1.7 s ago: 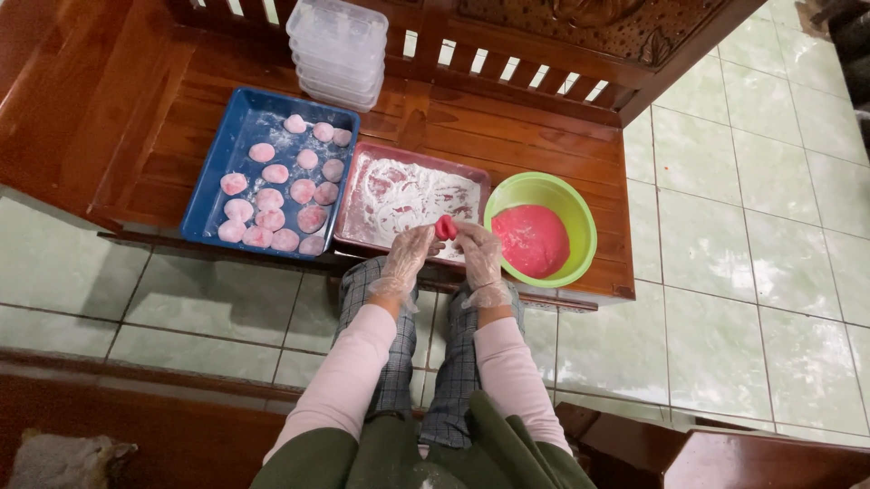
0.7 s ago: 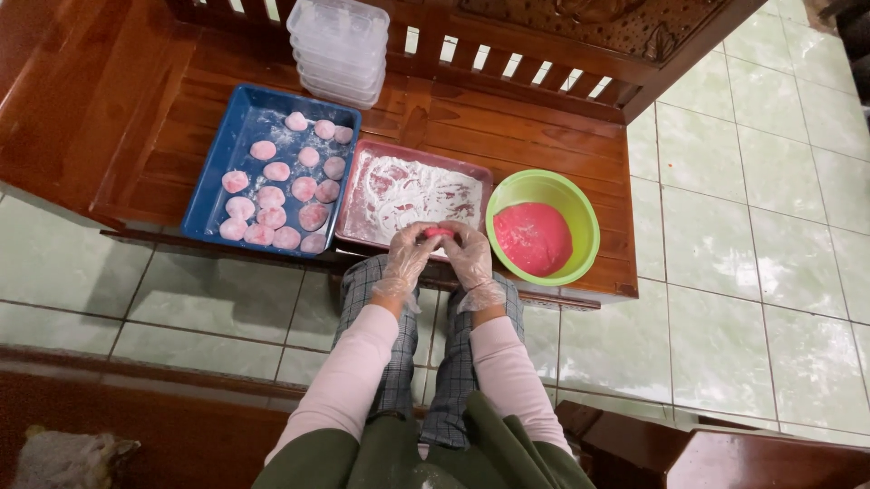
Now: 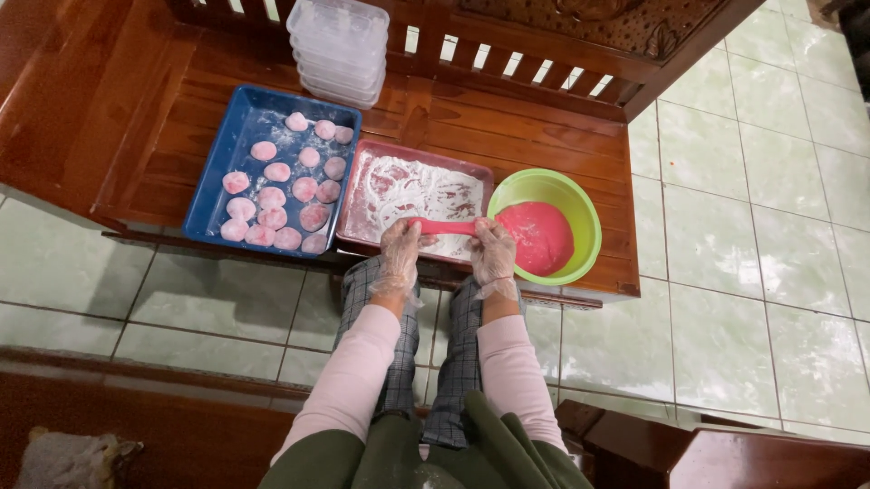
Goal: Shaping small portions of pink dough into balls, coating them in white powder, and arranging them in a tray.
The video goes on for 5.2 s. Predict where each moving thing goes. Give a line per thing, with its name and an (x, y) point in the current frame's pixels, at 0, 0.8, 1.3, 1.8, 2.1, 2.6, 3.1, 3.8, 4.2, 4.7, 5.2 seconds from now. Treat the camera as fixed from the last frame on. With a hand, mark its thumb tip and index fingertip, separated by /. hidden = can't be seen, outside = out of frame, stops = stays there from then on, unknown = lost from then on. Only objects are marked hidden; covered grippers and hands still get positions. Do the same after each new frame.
left hand: (418, 223)/(422, 221) (441, 232)/(437, 222) (447, 227)/(436, 220) (443, 236)/(439, 227) (451, 231)/(447, 238) (440, 231)/(441, 237) (445, 230)/(444, 232) (452, 229)/(448, 233) (432, 222)/(436, 226) (445, 232)/(442, 219) (429, 227)/(433, 227)
right hand: (477, 219)/(480, 222) (448, 232)/(462, 206) (429, 237)/(445, 208) (437, 230)/(448, 214) (436, 233)/(438, 218) (467, 223)/(466, 228) (483, 220)/(481, 224) (443, 232)/(455, 214) (435, 237)/(443, 222) (437, 236)/(446, 227) (455, 225)/(461, 228)

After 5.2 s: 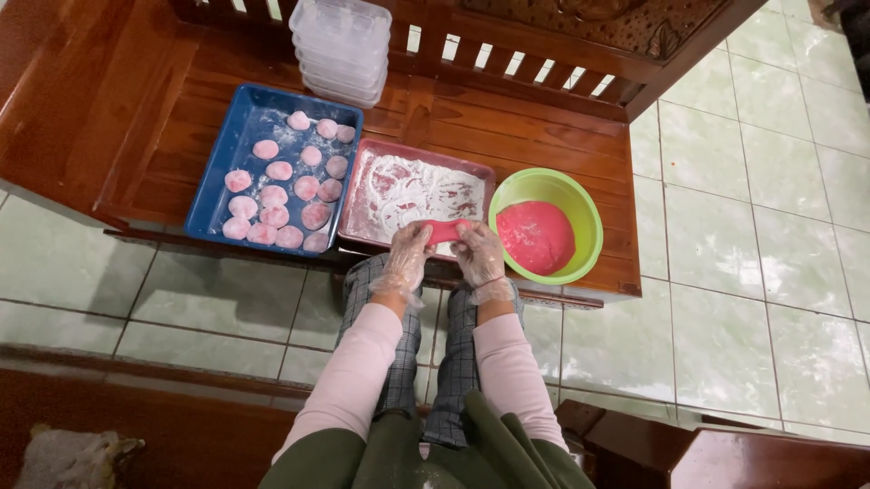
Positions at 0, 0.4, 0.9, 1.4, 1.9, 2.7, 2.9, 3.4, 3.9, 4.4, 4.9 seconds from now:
left hand: (430, 226)/(434, 226) (426, 223)/(429, 224) (451, 227)/(452, 227) (440, 227)/(436, 220) (446, 231)/(439, 218) (433, 229)/(432, 220) (428, 227)/(428, 220) (433, 228)/(429, 218) (443, 228)/(439, 218) (427, 218)/(426, 210) (442, 230)/(437, 215)
right hand: (456, 223)/(462, 227) (474, 217)/(480, 226) (440, 227)/(452, 218) (469, 221)/(468, 214) (446, 234)/(451, 220) (453, 230)/(463, 220) (463, 227)/(471, 217) (464, 224)/(473, 215) (447, 229)/(460, 210) (433, 235)/(450, 216) (444, 234)/(452, 211)

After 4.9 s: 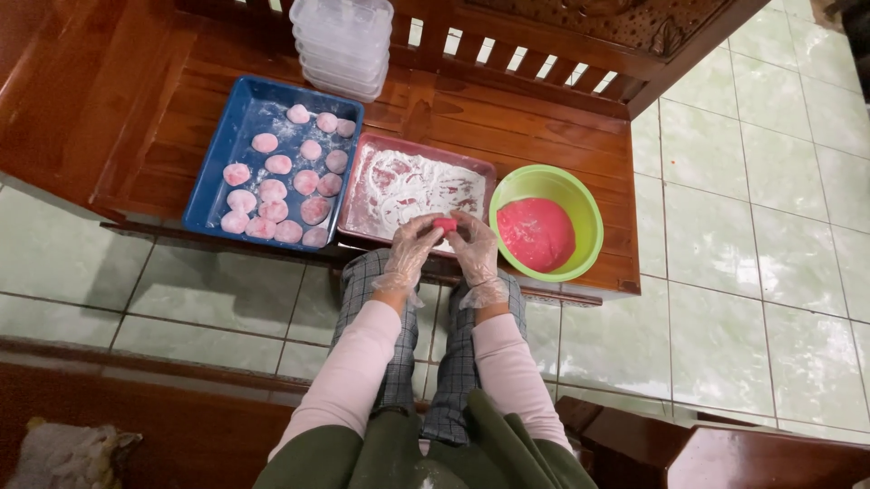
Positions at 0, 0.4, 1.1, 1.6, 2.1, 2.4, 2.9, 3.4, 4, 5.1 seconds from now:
left hand: (444, 227)/(438, 212) (442, 223)/(438, 217) (440, 226)/(438, 224) (426, 219)/(425, 217) (432, 217)/(427, 220) (438, 220)/(434, 224) (445, 225)/(441, 221) (437, 227)/(438, 222) (422, 219)/(425, 216) (447, 230)/(441, 224)
right hand: (446, 232)/(454, 209) (436, 232)/(444, 207) (446, 230)/(456, 220) (468, 224)/(481, 220) (469, 222)/(474, 207) (454, 225)/(469, 206) (428, 233)/(442, 209) (450, 223)/(455, 222) (477, 219)/(485, 224) (434, 234)/(452, 210)

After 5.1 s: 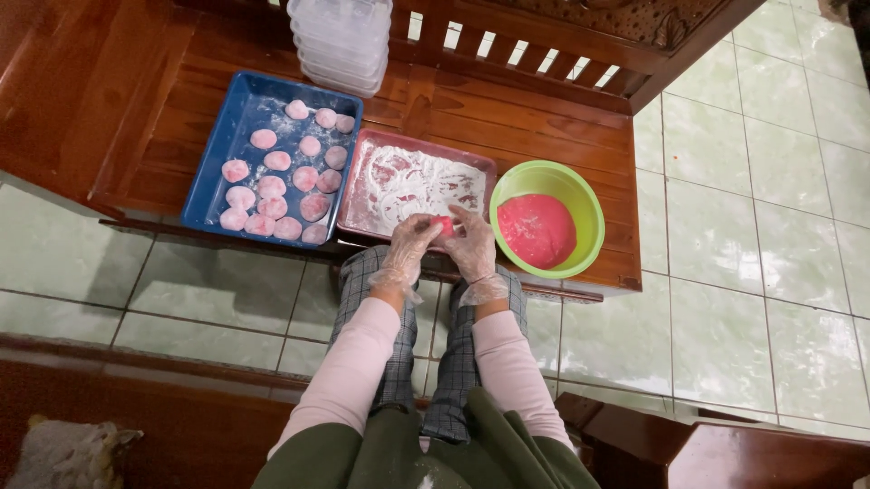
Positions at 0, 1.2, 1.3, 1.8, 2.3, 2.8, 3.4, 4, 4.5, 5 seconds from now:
left hand: (446, 226)/(439, 220) (423, 215)/(427, 219) (420, 215)/(426, 219) (432, 218)/(430, 213) (436, 217)/(436, 215) (429, 213)/(432, 217) (440, 222)/(440, 226) (420, 215)/(423, 216) (435, 218)/(433, 216) (452, 224)/(445, 219)
right hand: (432, 230)/(450, 206) (454, 221)/(459, 219) (459, 216)/(465, 219) (466, 217)/(467, 221) (449, 222)/(451, 202) (432, 233)/(458, 197) (431, 232)/(439, 220) (465, 216)/(473, 219) (460, 216)/(467, 210) (447, 222)/(461, 198)

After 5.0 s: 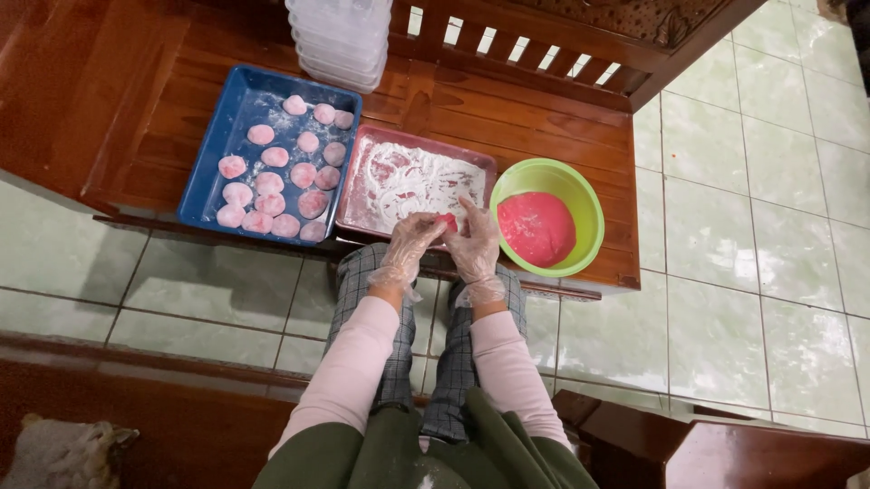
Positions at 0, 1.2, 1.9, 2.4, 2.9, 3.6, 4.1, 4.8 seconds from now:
left hand: (453, 223)/(445, 218) (422, 212)/(427, 214) (446, 219)/(442, 219) (439, 214)/(441, 209) (447, 227)/(444, 216) (414, 211)/(418, 209) (447, 231)/(443, 225) (439, 219)/(438, 217)
right hand: (448, 221)/(463, 197) (472, 210)/(474, 215) (442, 224)/(439, 212) (437, 223)/(446, 216) (437, 225)/(438, 209) (475, 215)/(478, 207) (459, 225)/(459, 202) (430, 232)/(438, 211)

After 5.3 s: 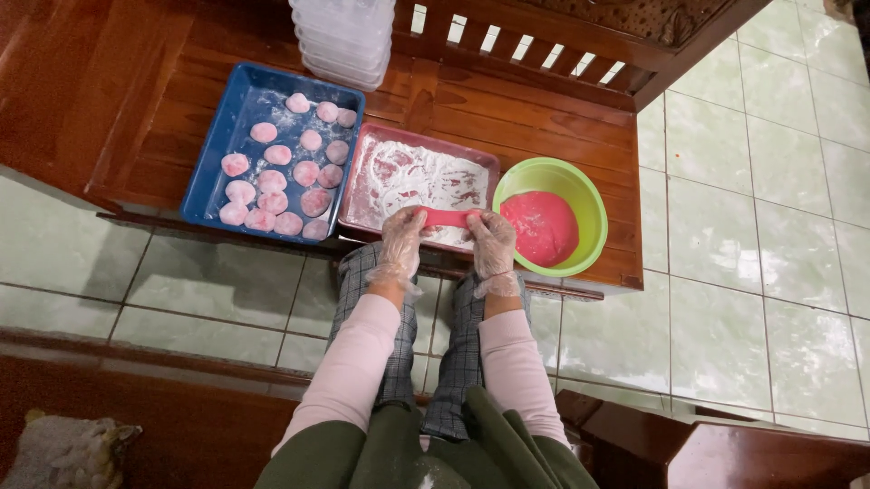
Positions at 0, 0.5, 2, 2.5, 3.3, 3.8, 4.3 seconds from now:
small piece of pink dough: (447, 217) (451, 219) (445, 223) (447, 217) (444, 219) (443, 220) (429, 224)
left hand: (425, 211)/(425, 210) (438, 224)/(432, 220) (430, 213)/(434, 217) (419, 212)/(423, 213) (455, 224)/(446, 216) (445, 217)/(450, 222) (425, 208)/(433, 221)
right hand: (470, 213)/(476, 211) (460, 217)/(470, 206) (458, 219)/(459, 219) (477, 213)/(478, 215) (441, 221)/(451, 211) (440, 225)/(445, 212) (429, 234)/(435, 218)

